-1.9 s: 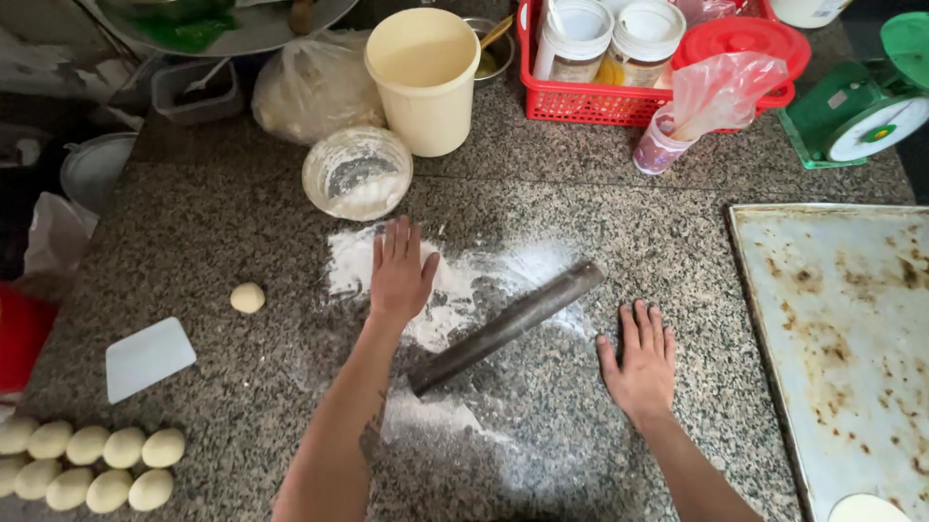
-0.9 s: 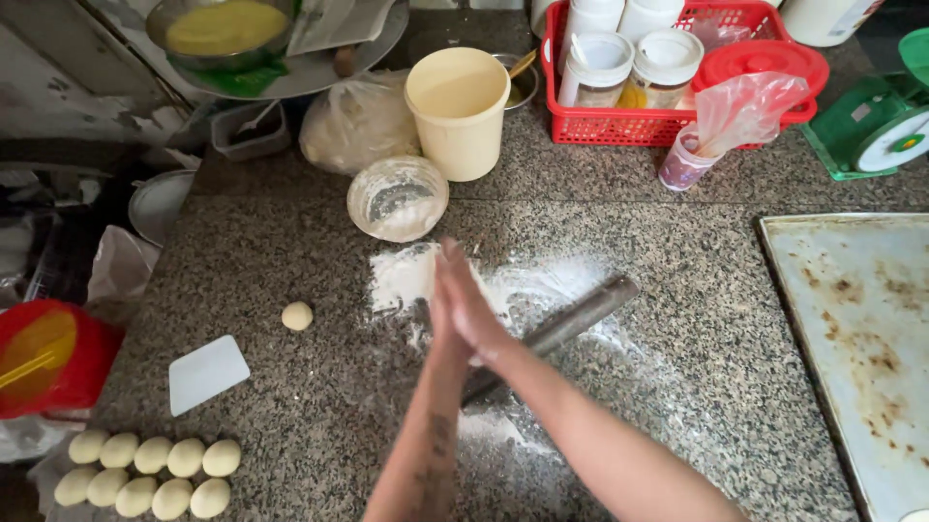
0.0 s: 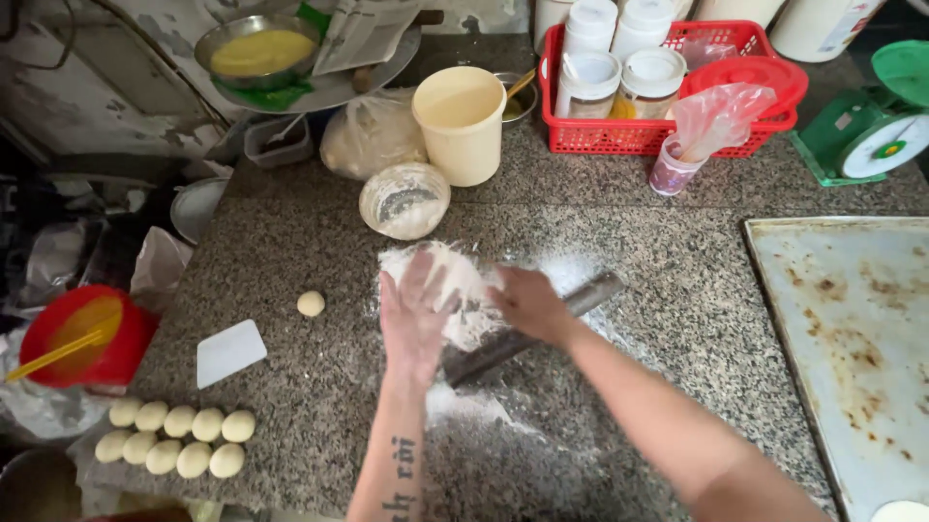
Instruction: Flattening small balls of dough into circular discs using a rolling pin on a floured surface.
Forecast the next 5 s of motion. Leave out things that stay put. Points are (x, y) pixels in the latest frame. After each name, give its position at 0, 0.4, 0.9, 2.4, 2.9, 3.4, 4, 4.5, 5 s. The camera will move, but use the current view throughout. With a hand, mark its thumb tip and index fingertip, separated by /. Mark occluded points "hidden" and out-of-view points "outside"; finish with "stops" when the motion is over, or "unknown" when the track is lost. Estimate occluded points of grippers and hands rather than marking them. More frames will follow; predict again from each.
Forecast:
dark gray rolling pin: (533, 329) (518, 326) (560, 332) (668, 369) (674, 385) (675, 383) (677, 386) (681, 391) (685, 386)
pale round piece of dough: (311, 303) (311, 303) (295, 301) (482, 371) (480, 353) (491, 338) hidden hidden (508, 352)
left hand: (374, 269)/(416, 248) (341, 363)/(351, 355) (305, 313)/(292, 295) (467, 332)/(486, 336) (476, 312)/(486, 333) (478, 293)/(494, 317) (465, 387)/(469, 374) (541, 331)/(534, 316) (492, 314)/(516, 331)
right hand: (482, 288)/(487, 263) (526, 345)/(511, 315) (543, 341)/(553, 316) (653, 384)/(686, 376) (648, 386)/(678, 379) (649, 385)/(682, 376) (651, 390)/(684, 380) (653, 393)/(685, 384) (661, 389)/(690, 378)

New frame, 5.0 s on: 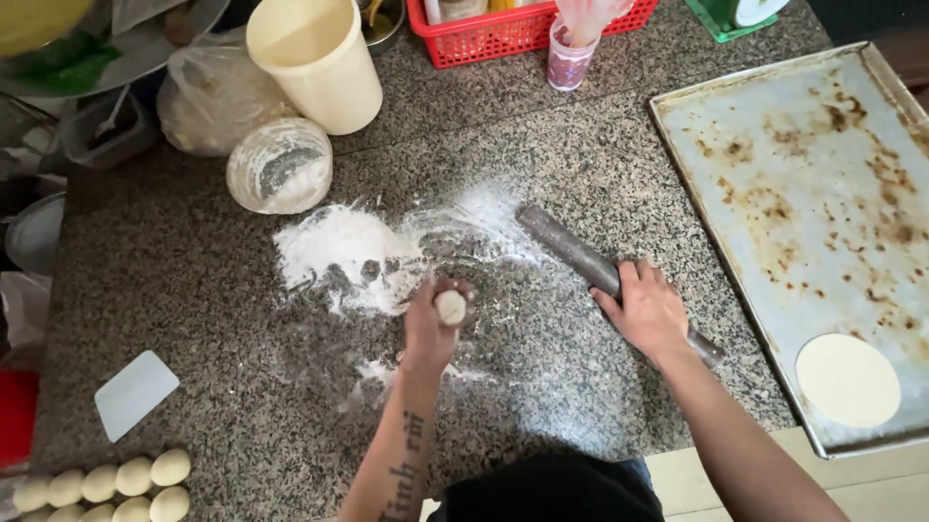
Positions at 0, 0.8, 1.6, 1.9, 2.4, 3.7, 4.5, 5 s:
dark gray rolling pin: (620, 284) (620, 287) (620, 286) (619, 285) (617, 289) (512, 322) (548, 324) (580, 287)
pale round piece of dough: (450, 306) (488, 292) (475, 302) (481, 295) hidden (491, 315) stops
left hand: (424, 274)/(452, 283) (479, 260)/(497, 274) (457, 264)/(481, 284) (497, 288)/(489, 273) (535, 273)/(522, 249) (472, 315)/(454, 291) (470, 337)/(469, 308) (491, 313)/(486, 298)
right hand: (599, 294)/(622, 275) (599, 297)/(622, 275) (599, 297)/(624, 278) (599, 297)/(623, 278) (596, 299)/(620, 274) (496, 319)/(510, 283) (550, 343)/(539, 312) (570, 304)/(579, 273)

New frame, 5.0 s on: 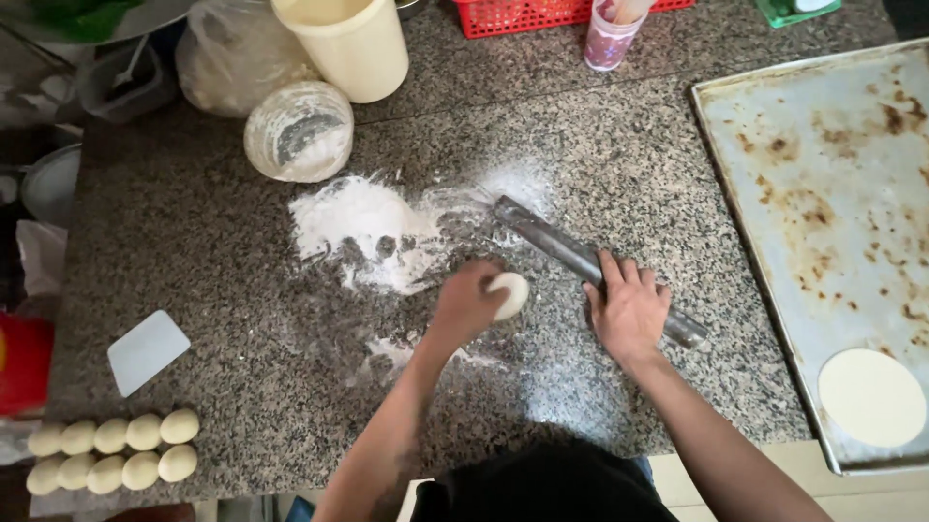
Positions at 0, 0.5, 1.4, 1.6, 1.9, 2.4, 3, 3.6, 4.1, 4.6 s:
dark gray rolling pin: (601, 273) (596, 276) (560, 277) (563, 299) (565, 348) (626, 275) (549, 316) (554, 292) (626, 277) (605, 272)
pale round piece of dough: (507, 296) (514, 307) (531, 307) (531, 307) (531, 307) (536, 323) (526, 293) (526, 293) (530, 301) (531, 300)
left hand: (507, 291)/(502, 275) (534, 339)/(523, 301) (498, 204)/(486, 172) (513, 269)/(503, 237) (502, 364)/(521, 330) (546, 309)/(534, 300) (498, 313)/(483, 285) (503, 271)/(496, 239) (522, 294)/(513, 262) (499, 294)/(493, 264)
right hand: (589, 289)/(602, 258) (585, 293)/(599, 263) (546, 211)/(572, 179) (546, 277)/(569, 234) (569, 365)/(560, 329) (610, 293)/(633, 264) (535, 326)/(545, 281) (535, 280)/(555, 233) (611, 292)/(630, 264) (596, 292)/(606, 258)

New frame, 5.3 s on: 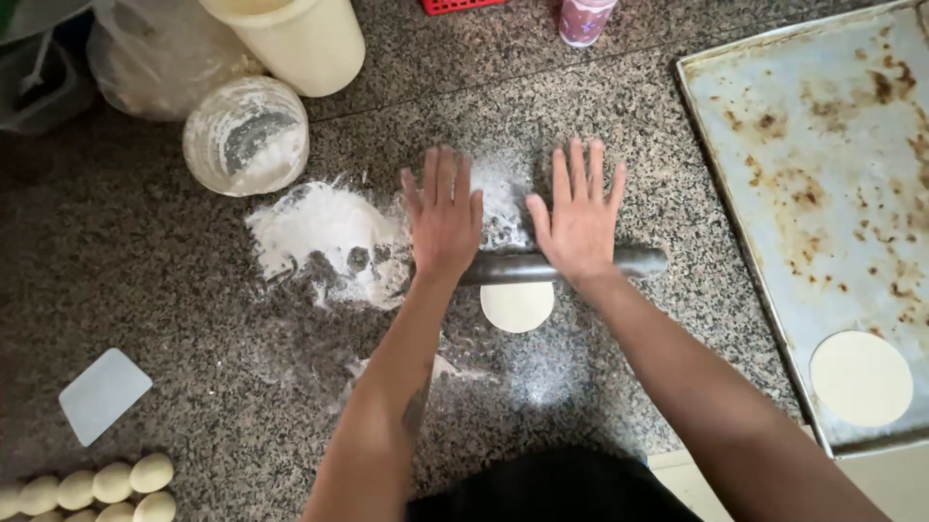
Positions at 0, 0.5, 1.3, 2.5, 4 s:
dark gray rolling pin: (543, 267) (556, 350) (626, 272) (546, 276) (560, 345)
left hand: (477, 187)/(463, 154) (488, 373)/(507, 338) (390, 323)/(384, 300) (484, 203)/(472, 171) (501, 354)/(488, 315)
right hand: (529, 193)/(559, 151) (562, 366)/(551, 330) (614, 288)/(635, 257) (539, 214)/(567, 173) (560, 358)/(550, 319)

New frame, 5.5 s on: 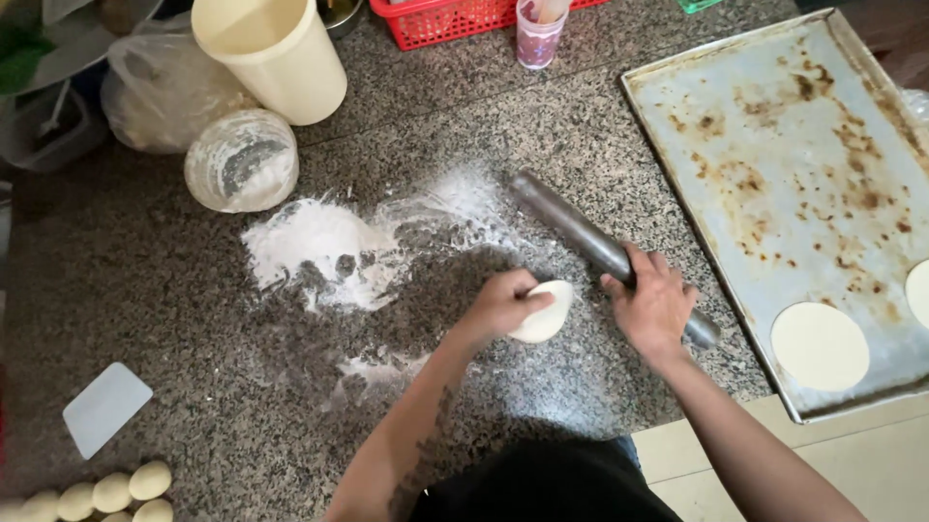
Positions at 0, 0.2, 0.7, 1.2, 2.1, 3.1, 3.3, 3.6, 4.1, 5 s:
dark gray rolling pin: (614, 258) (592, 254) (536, 304) (537, 300) (622, 259) (526, 304) (526, 304) (528, 296) (604, 273) (526, 320)
pale round piece of dough: (539, 312) (527, 303) (514, 295) (514, 295) (545, 302) (505, 295) stops
left hand: (556, 304)/(543, 300) (494, 293)/(492, 292) (485, 282)/(468, 250) (486, 281)/(477, 249) (553, 289)/(543, 303) (473, 279)/(461, 244) (475, 284)/(466, 256) (482, 277)/(465, 243) (496, 281)/(485, 249) (479, 323)/(460, 294)
right hand: (603, 280)/(619, 249) (585, 278)/(597, 245) (530, 287)/(536, 246) (520, 289)/(540, 245) (613, 282)/(632, 249) (514, 281)/(528, 239) (515, 282)/(525, 242) (508, 278)/(530, 233) (595, 293)/(612, 262) (520, 332)/(521, 295)

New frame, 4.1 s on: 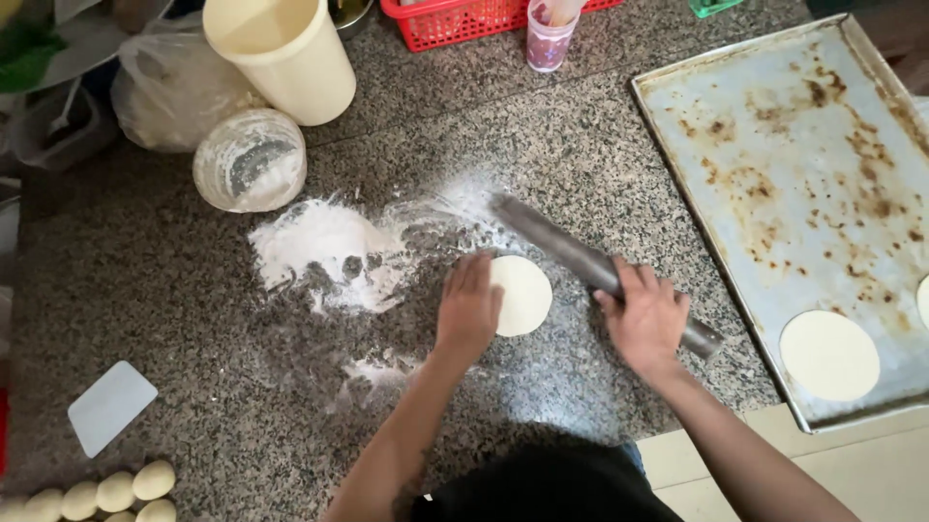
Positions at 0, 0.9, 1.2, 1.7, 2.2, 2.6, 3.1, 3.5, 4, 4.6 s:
dark gray rolling pin: (605, 276) (529, 322) (524, 279) (555, 323) (623, 273) (556, 283) (520, 293) (519, 322) (526, 345) (615, 270)
pale round piece of dough: (512, 296) (509, 296) (509, 296) (509, 296) (532, 315) (504, 307) (504, 307) (504, 307) (504, 307) (525, 320)
left hand: (499, 284)/(488, 251) (482, 325)/(464, 296) (467, 219)/(445, 187) (473, 334)/(477, 303) (532, 300)/(516, 293) (455, 311)/(448, 279) (461, 242)/(437, 206) (473, 304)/(462, 277) (475, 372)/(484, 332) (536, 307)/(522, 299)
right hand: (596, 294)/(613, 265) (523, 333)/(524, 297) (512, 227)/(533, 191) (557, 343)/(551, 309) (607, 293)/(628, 260) (556, 303)/(558, 272) (513, 237)/(529, 204) (520, 297)/(529, 264) (540, 359)/(526, 322) (606, 292)/(627, 263)

